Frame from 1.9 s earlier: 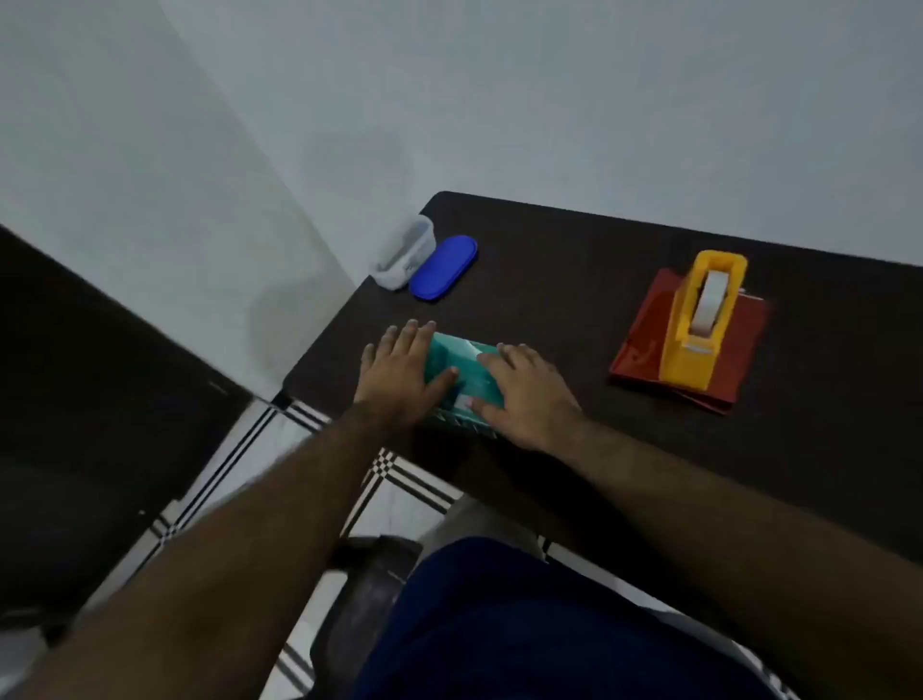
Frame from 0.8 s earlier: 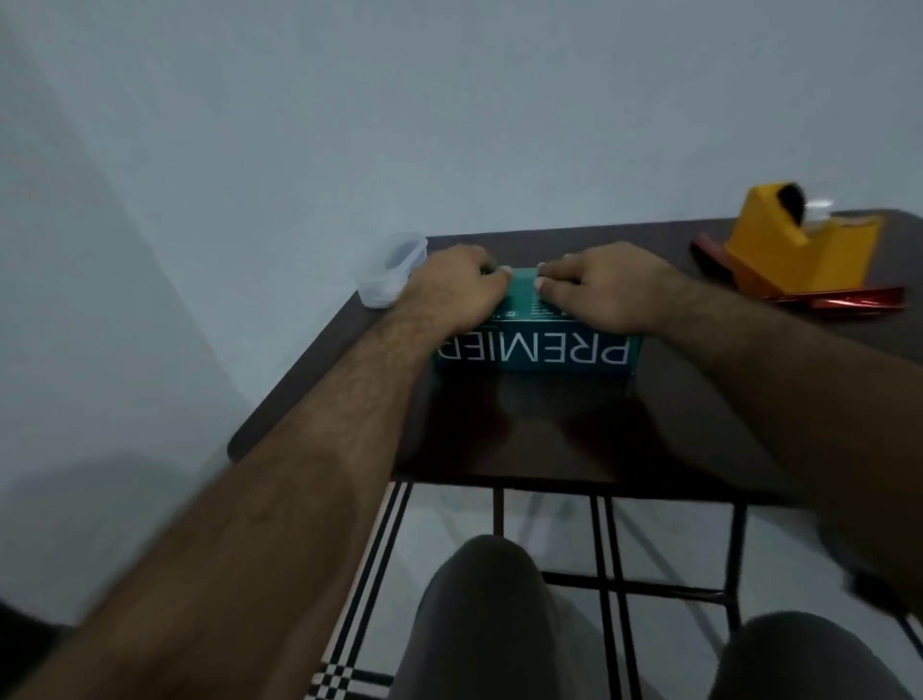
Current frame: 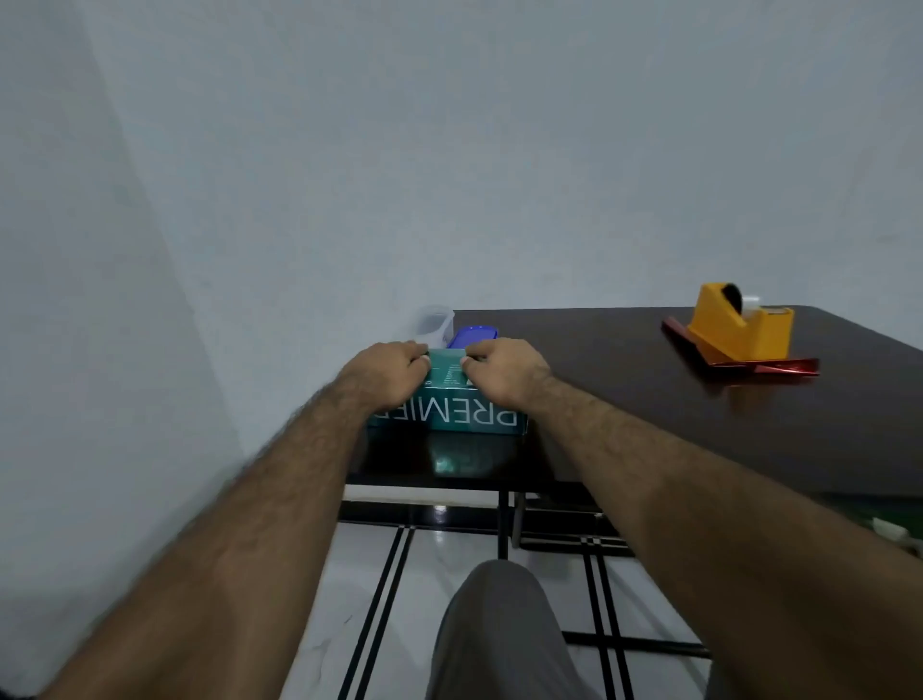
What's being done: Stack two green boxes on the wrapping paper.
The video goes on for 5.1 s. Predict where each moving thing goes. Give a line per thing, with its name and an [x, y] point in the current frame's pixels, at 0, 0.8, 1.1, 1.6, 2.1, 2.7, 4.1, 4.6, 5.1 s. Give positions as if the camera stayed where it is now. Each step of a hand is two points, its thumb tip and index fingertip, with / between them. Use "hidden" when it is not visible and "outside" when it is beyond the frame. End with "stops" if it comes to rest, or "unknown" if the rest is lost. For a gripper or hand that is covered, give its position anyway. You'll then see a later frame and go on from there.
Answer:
green Premier tissue box: [450, 394] [526, 375] stops
red and silver wrapping paper: [738, 361] [738, 361] [707, 359] [681, 341] [651, 343] [641, 288] [626, 325] [616, 362] [625, 378]
yellow tape dispenser: [741, 326] [725, 331] [730, 325] [741, 308] [736, 324] [744, 328] stops
left hand: [424, 357]/[421, 347] [696, 336]/[681, 339] [721, 334]/[700, 347] [673, 345]/[666, 340] [633, 330]/[632, 317] [619, 298]/[608, 272] [558, 258]/[560, 270] [567, 351]/[584, 322] [589, 349]/[593, 347]
right hand: [467, 355]/[465, 360] [732, 319]/[794, 292] [733, 333]/[783, 321] [738, 317]/[777, 317] [725, 331]/[780, 320] [678, 294]/[685, 291] [740, 320]/[719, 321] [726, 350]/[706, 350] [736, 393]/[711, 377]

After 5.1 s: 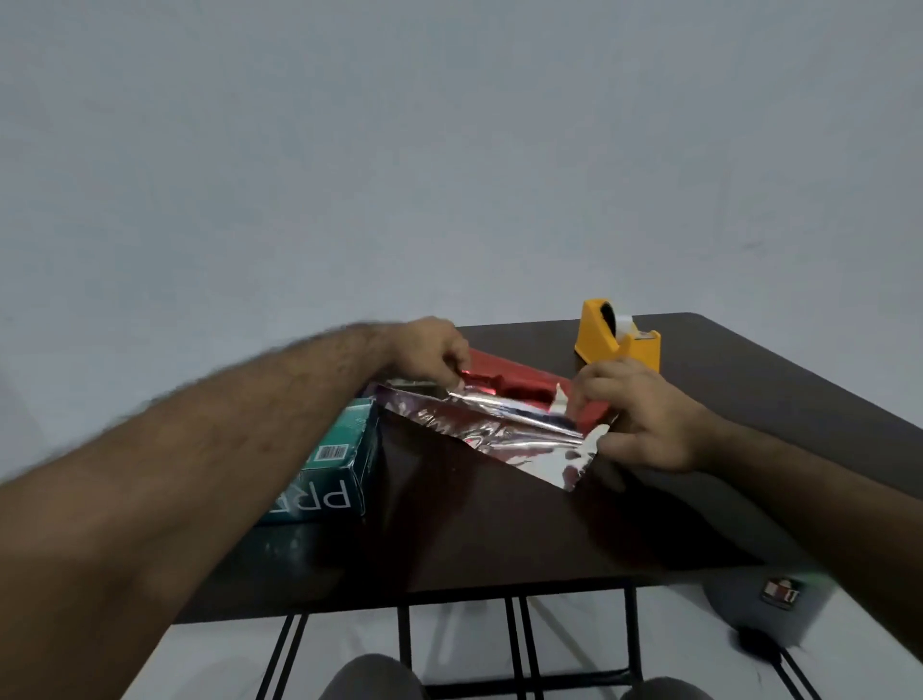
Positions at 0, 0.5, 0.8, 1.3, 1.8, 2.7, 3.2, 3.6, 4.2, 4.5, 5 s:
green Premier tissue box: [332, 465] [332, 465] [332, 465] [332, 465] [332, 465] [239, 481] [322, 378] [473, 384] [483, 403] stops
red and silver wrapping paper: [502, 414] [483, 363] [499, 394] [501, 440] [503, 450] [501, 447] [500, 447] [486, 461] [502, 468] [498, 470] [488, 464]
left hand: [454, 388]/[459, 385] [459, 239]/[470, 245] [473, 301]/[477, 302] [486, 311]/[498, 306] [471, 403]/[487, 387] [231, 531]/[297, 393] [327, 403]/[345, 322] [480, 410]/[481, 341] [465, 366]/[440, 333] [426, 476]/[399, 445] [396, 431]/[386, 411]
right hand: [598, 444]/[575, 422] [498, 449]/[493, 427] [509, 456]/[493, 431] [506, 461]/[488, 418] [476, 465]/[482, 428] [437, 447]/[448, 436] [416, 487]/[438, 461] [450, 471]/[462, 464] [589, 400]/[597, 373] [562, 452]/[591, 431] [582, 426]/[583, 398]

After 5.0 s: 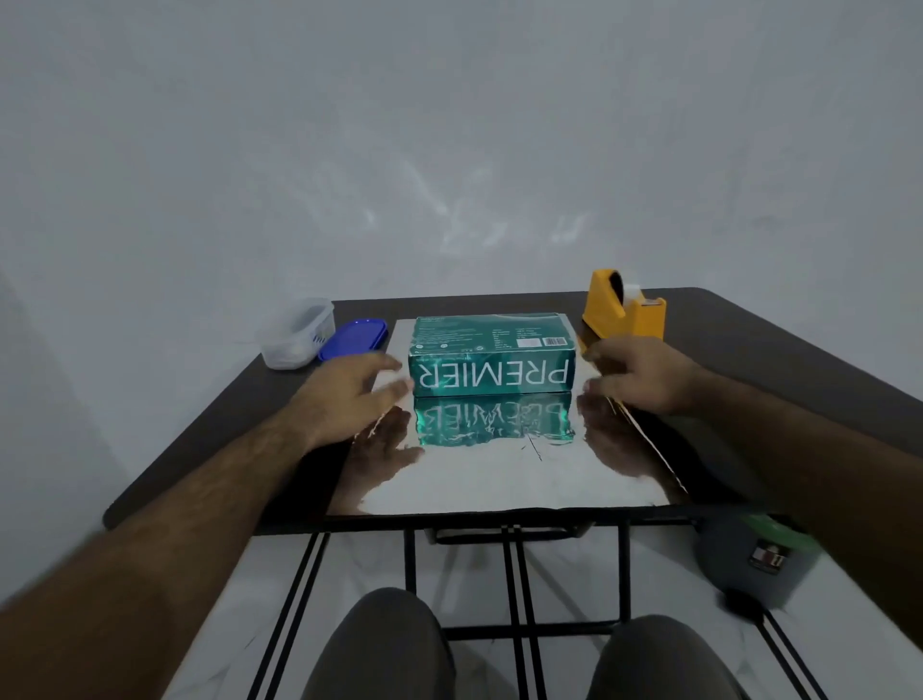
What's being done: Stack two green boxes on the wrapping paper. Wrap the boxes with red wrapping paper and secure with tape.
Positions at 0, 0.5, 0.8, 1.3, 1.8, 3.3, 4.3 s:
left hand: [413, 381]/[403, 365] [399, 369]/[405, 332] [435, 379]/[432, 336] [422, 300]/[425, 282] [417, 312]/[416, 301] [398, 336]/[404, 309] [446, 387]/[404, 406]
right hand: [587, 383]/[589, 359] [584, 373]/[566, 373] [573, 365]/[573, 383] [575, 306]/[569, 308] [563, 301]/[550, 297] [578, 334]/[578, 330] [481, 369]/[500, 342]

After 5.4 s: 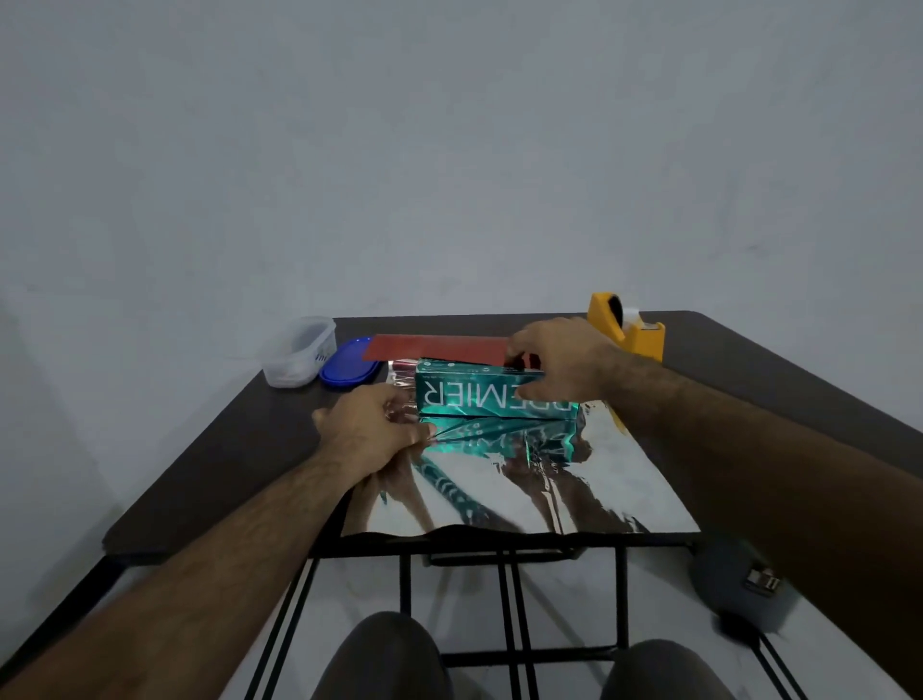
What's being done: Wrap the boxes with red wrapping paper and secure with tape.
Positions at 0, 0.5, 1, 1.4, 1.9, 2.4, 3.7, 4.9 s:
left hand: [433, 419]/[408, 404] [437, 404]/[408, 406] [486, 403]/[473, 356] [489, 398]/[491, 367] [478, 386]/[485, 367] [470, 396]/[450, 335] [476, 395]/[468, 362] [449, 398]/[435, 367]
right hand: [516, 392]/[507, 357] [526, 396]/[514, 364] [567, 416]/[579, 314] [562, 429]/[616, 404] [556, 402]/[618, 396] [519, 392]/[511, 357] [577, 386]/[574, 344] [516, 381]/[515, 370]

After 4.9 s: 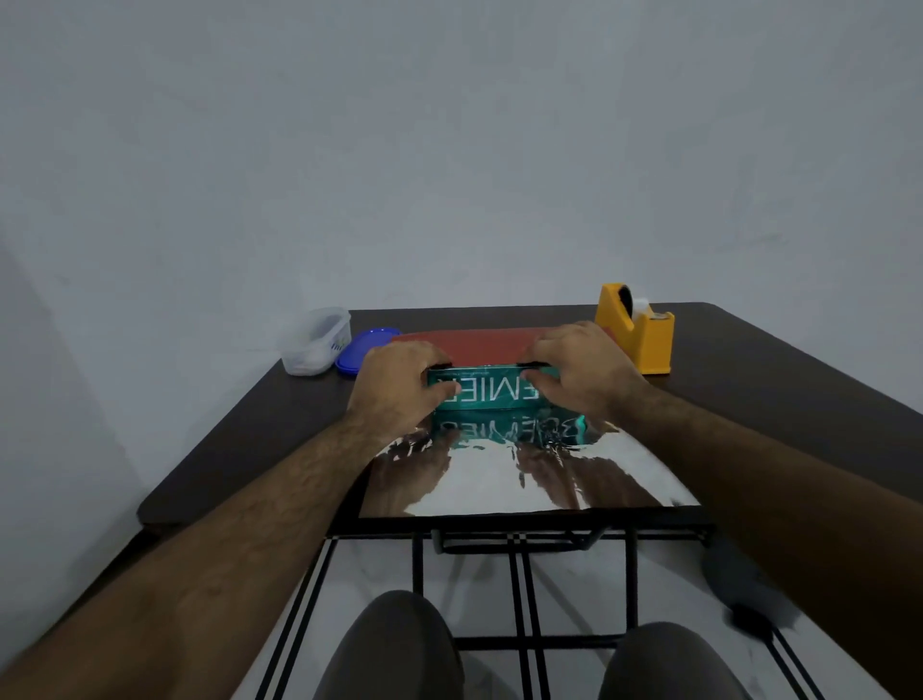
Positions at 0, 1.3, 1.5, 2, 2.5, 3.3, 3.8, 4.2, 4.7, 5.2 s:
green Premier tissue box: [493, 381] [518, 378] [518, 378] [516, 378] [519, 379] [515, 378] [518, 379] [517, 379] [515, 377] [500, 382]
piece of clear tape: hidden hidden hidden hidden hidden hidden hidden hidden [635, 314] [535, 328]
left hand: [458, 384]/[445, 354] [520, 362]/[504, 363] [521, 363]/[507, 364] [515, 368]/[505, 361] [517, 369]/[506, 361] [516, 366]/[507, 360] [517, 364]/[508, 357] [518, 366]/[507, 360] [517, 365]/[507, 359] [488, 373]/[512, 356]
right hand: [523, 368]/[523, 358] [646, 290]/[663, 295] [656, 303]/[673, 308] [662, 314]/[673, 308] [673, 313]/[674, 303] [658, 342]/[674, 338] unknown

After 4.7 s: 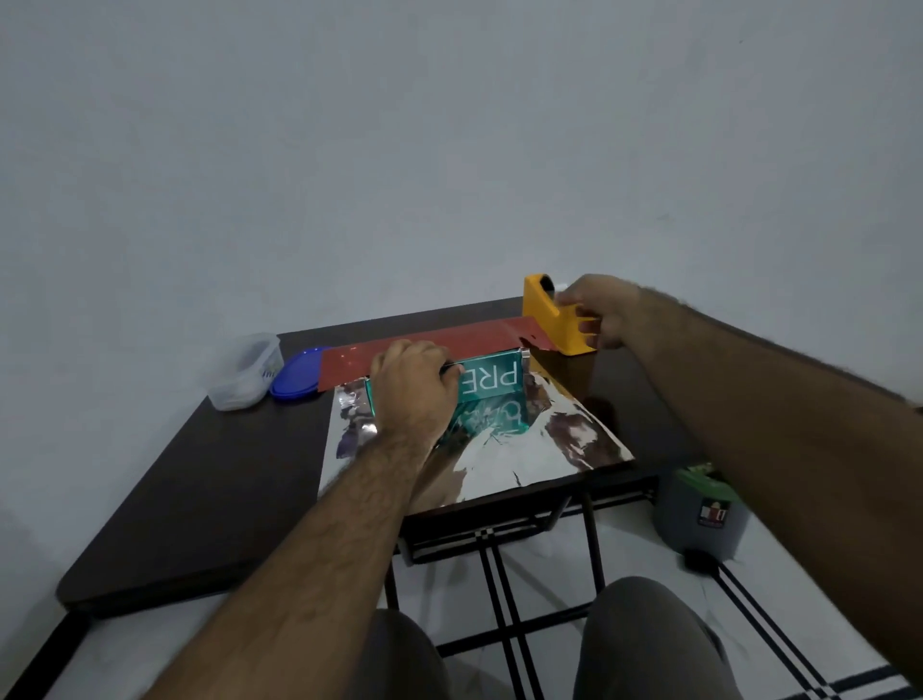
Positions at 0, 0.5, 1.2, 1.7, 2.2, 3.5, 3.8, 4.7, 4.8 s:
green Premier tissue box: [456, 374] [442, 382] [438, 384] [442, 382] [443, 382] [433, 371] stops
red and silver wrapping paper: [459, 416] [452, 422] [451, 420] [451, 418] [452, 420] [475, 433] stops
piece of clear tape: [557, 299] [467, 325] [440, 356] [443, 359] [446, 366] hidden hidden hidden hidden
left hand: [456, 363]/[446, 358] [429, 374]/[450, 355] [427, 379]/[423, 348] [429, 377]/[439, 335] [429, 374]/[449, 356] [516, 331]/[511, 314] [565, 315]/[553, 311] [579, 308]/[555, 315] [579, 308]/[556, 313]
right hand: [556, 306]/[569, 304] [474, 346]/[469, 338] [451, 358]/[492, 353] [445, 364]/[469, 370] [447, 377]/[494, 391] [588, 280]/[603, 284] [579, 294]/[602, 287] [595, 318]/[601, 315] [588, 320]/[598, 323]

